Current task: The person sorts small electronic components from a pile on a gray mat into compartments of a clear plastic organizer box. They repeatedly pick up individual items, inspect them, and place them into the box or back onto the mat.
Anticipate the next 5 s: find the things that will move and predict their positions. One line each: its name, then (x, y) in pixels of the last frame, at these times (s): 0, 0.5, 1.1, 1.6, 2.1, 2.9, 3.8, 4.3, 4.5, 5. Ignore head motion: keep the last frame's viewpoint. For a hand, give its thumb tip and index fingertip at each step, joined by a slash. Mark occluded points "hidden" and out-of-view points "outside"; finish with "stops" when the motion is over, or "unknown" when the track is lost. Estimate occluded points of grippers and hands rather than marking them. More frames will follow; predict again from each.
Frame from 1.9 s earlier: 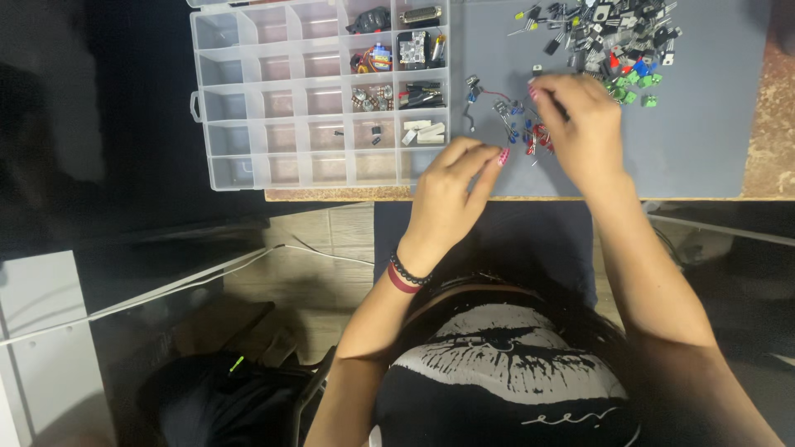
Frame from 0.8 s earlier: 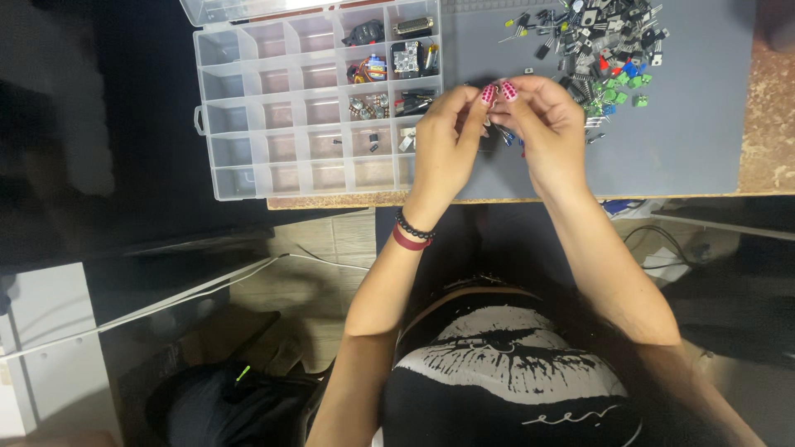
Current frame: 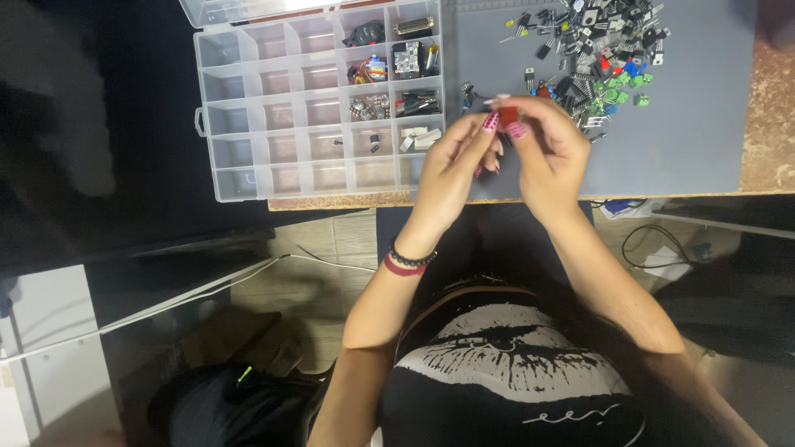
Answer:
red film capacitor: (507, 117) (513, 126) (455, 126) (491, 146) (515, 146) (490, 146) (463, 143) (481, 155) (476, 162) (427, 164)
left hand: (488, 129)/(503, 122) (501, 144)/(510, 113) (442, 128)/(468, 136) (471, 137)/(486, 172) (502, 157)/(509, 129) (475, 138)/(486, 151) (463, 153)/(465, 134) (472, 159)/(476, 142) (467, 165)/(470, 148) (345, 162)/(376, 151)
right hand: (512, 114)/(499, 97) (529, 114)/(510, 125) (502, 143)/(510, 111) (497, 145)/(500, 135) (541, 142)/(519, 137) (492, 156)/(494, 131) (477, 156)/(470, 140) (478, 158)/(481, 138) (474, 164)/(476, 146) (434, 171)/(422, 156)

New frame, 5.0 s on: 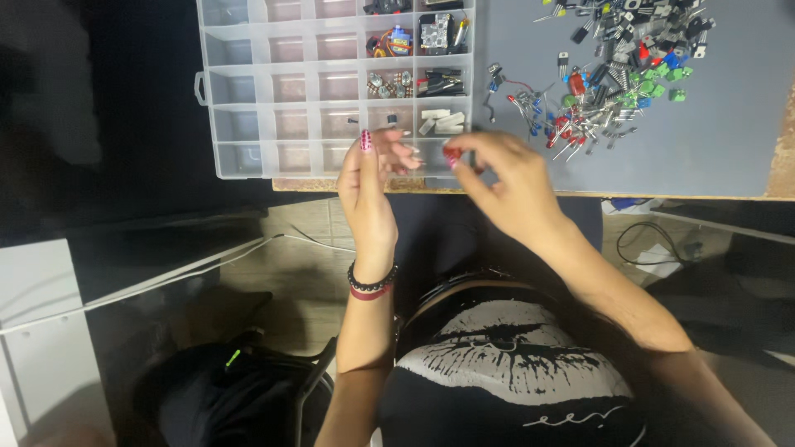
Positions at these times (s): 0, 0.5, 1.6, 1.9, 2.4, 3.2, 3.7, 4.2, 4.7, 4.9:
red film capacitor: (452, 151) hidden (440, 168) stops
red film capacitor: (576, 83) (576, 83) (576, 83) (574, 88) (571, 97) (519, 132) (541, 138) (543, 142) (539, 151) (539, 150)
left hand: (364, 145)/(397, 134) (372, 144)/(394, 137) (367, 139)/(400, 133) (370, 135)/(398, 135) (409, 132)/(434, 130) (507, 127)/(516, 128) (530, 140)/(533, 132) (540, 156)/(542, 123) (532, 159)/(536, 134) (530, 158)/(532, 134)
right hand: (459, 160)/(448, 143) (440, 166)/(435, 163) (590, 99)/(610, 70) (565, 104)/(566, 82) (585, 97)/(576, 69) (552, 143)/(554, 137) (555, 126)/(532, 167) (566, 129)/(524, 150) (563, 138)/(525, 162) (567, 138)/(525, 158)

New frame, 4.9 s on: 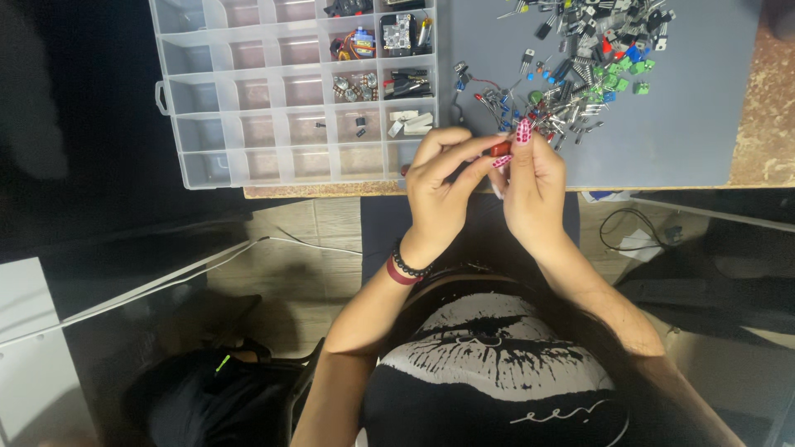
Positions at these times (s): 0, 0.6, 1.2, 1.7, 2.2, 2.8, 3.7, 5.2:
red film capacitor: (501, 149) (491, 142) (493, 157) (472, 141) (459, 142) (443, 142) (398, 169) hidden
left hand: (492, 158)/(492, 134) (488, 147)/(470, 112) (500, 165)/(498, 139) (474, 144)/(473, 120) (482, 164)/(475, 153) (356, 142)/(389, 171) (331, 155)/(360, 184) (454, 137)/(470, 171)
right hand: (528, 136)/(490, 157) (503, 149)/(502, 122) (504, 156)/(494, 139) (511, 146)/(497, 121) (464, 183)/(472, 153) (442, 143)/(438, 134) (410, 165)/(400, 171) (499, 113)/(508, 109)

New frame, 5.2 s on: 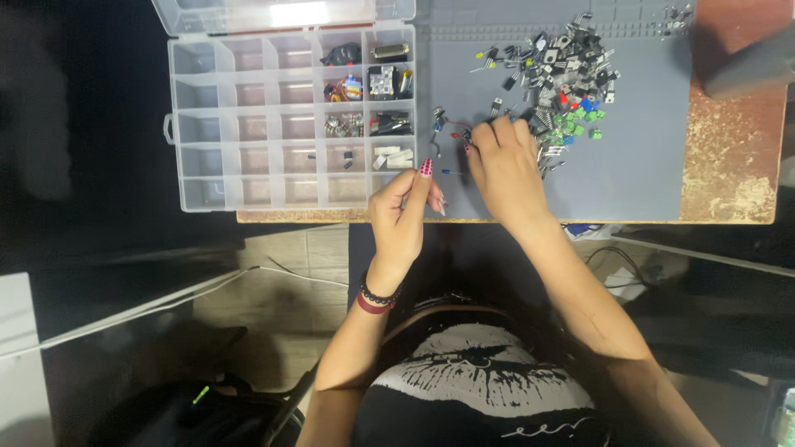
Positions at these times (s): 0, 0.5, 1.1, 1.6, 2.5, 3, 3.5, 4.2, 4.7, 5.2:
blue LED: hidden hidden hidden hidden (472, 147) (472, 155) (471, 168) (442, 175) (424, 182) (360, 179)
left hand: (426, 168)/(441, 199) (463, 151)/(473, 142) (489, 126)/(495, 129) (485, 136)/(477, 132) (456, 166)/(461, 170) (460, 165)/(467, 172) (455, 161)/(465, 193) (431, 166)/(436, 199) (409, 169)/(418, 204) (286, 194)/(308, 223)
right hand: (472, 151)/(479, 148) (504, 136)/(501, 134) (497, 130)/(485, 124) (490, 138)/(473, 130) (475, 154)/(472, 159) (485, 152)/(478, 164) (490, 157)/(477, 178) (451, 184)/(448, 167) (443, 184)/(434, 174) (370, 179)/(370, 179)

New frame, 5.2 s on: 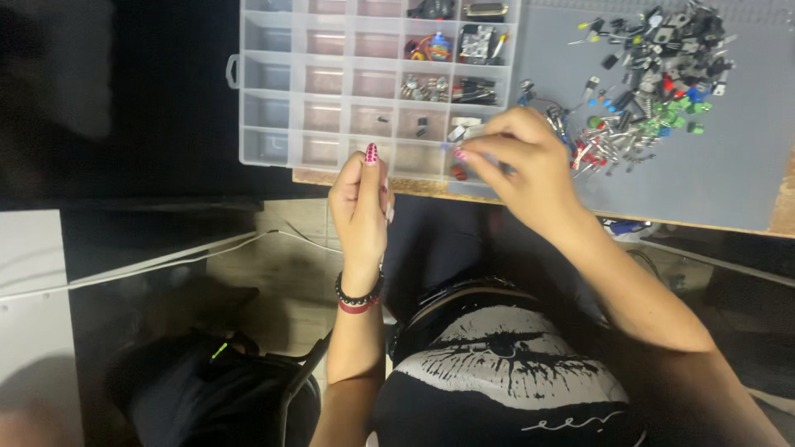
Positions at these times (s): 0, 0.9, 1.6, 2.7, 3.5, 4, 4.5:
blue LED: (446, 147) (407, 169) stops
blue LED: hidden (518, 153) (527, 157) (587, 154) (592, 154) (573, 153) (571, 153)
left hand: (369, 154)/(387, 188) (341, 167)/(373, 196) (425, 144)/(448, 175) (578, 148)/(580, 164) (574, 146)/(579, 176) (567, 143)/(563, 177) (561, 143)/(557, 179)
right hand: (463, 148)/(463, 148) (484, 123)/(492, 122) (529, 163)/(540, 163) (584, 150)/(584, 148) (609, 139)/(583, 163) (572, 149)/(565, 177) (582, 154)/(561, 168)

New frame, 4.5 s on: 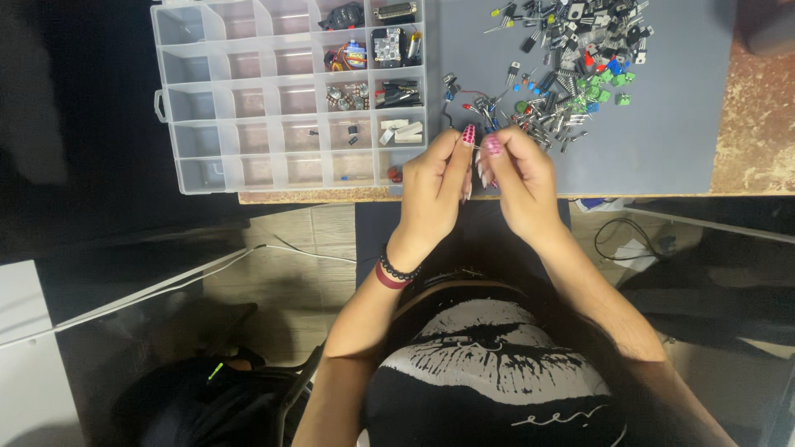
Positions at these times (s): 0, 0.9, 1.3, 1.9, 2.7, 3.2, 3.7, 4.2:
blue LED: (478, 147) (493, 148) (481, 142) (488, 144) (397, 166) (381, 165) (366, 165) (353, 164)
left hand: (466, 138)/(471, 174) (479, 150)/(491, 177) (464, 147)/(480, 178) (478, 154)/(486, 174) (396, 200)/(399, 217) (273, 216)/(300, 232) (302, 202)/(324, 226) (339, 189)/(350, 221)
right hand: (497, 144)/(482, 160) (511, 138)/(492, 145) (531, 129)/(492, 139) (498, 135)/(485, 144) (392, 156)/(397, 148) (335, 171)/(332, 171) (353, 170)/(343, 167) (515, 92)/(528, 79)

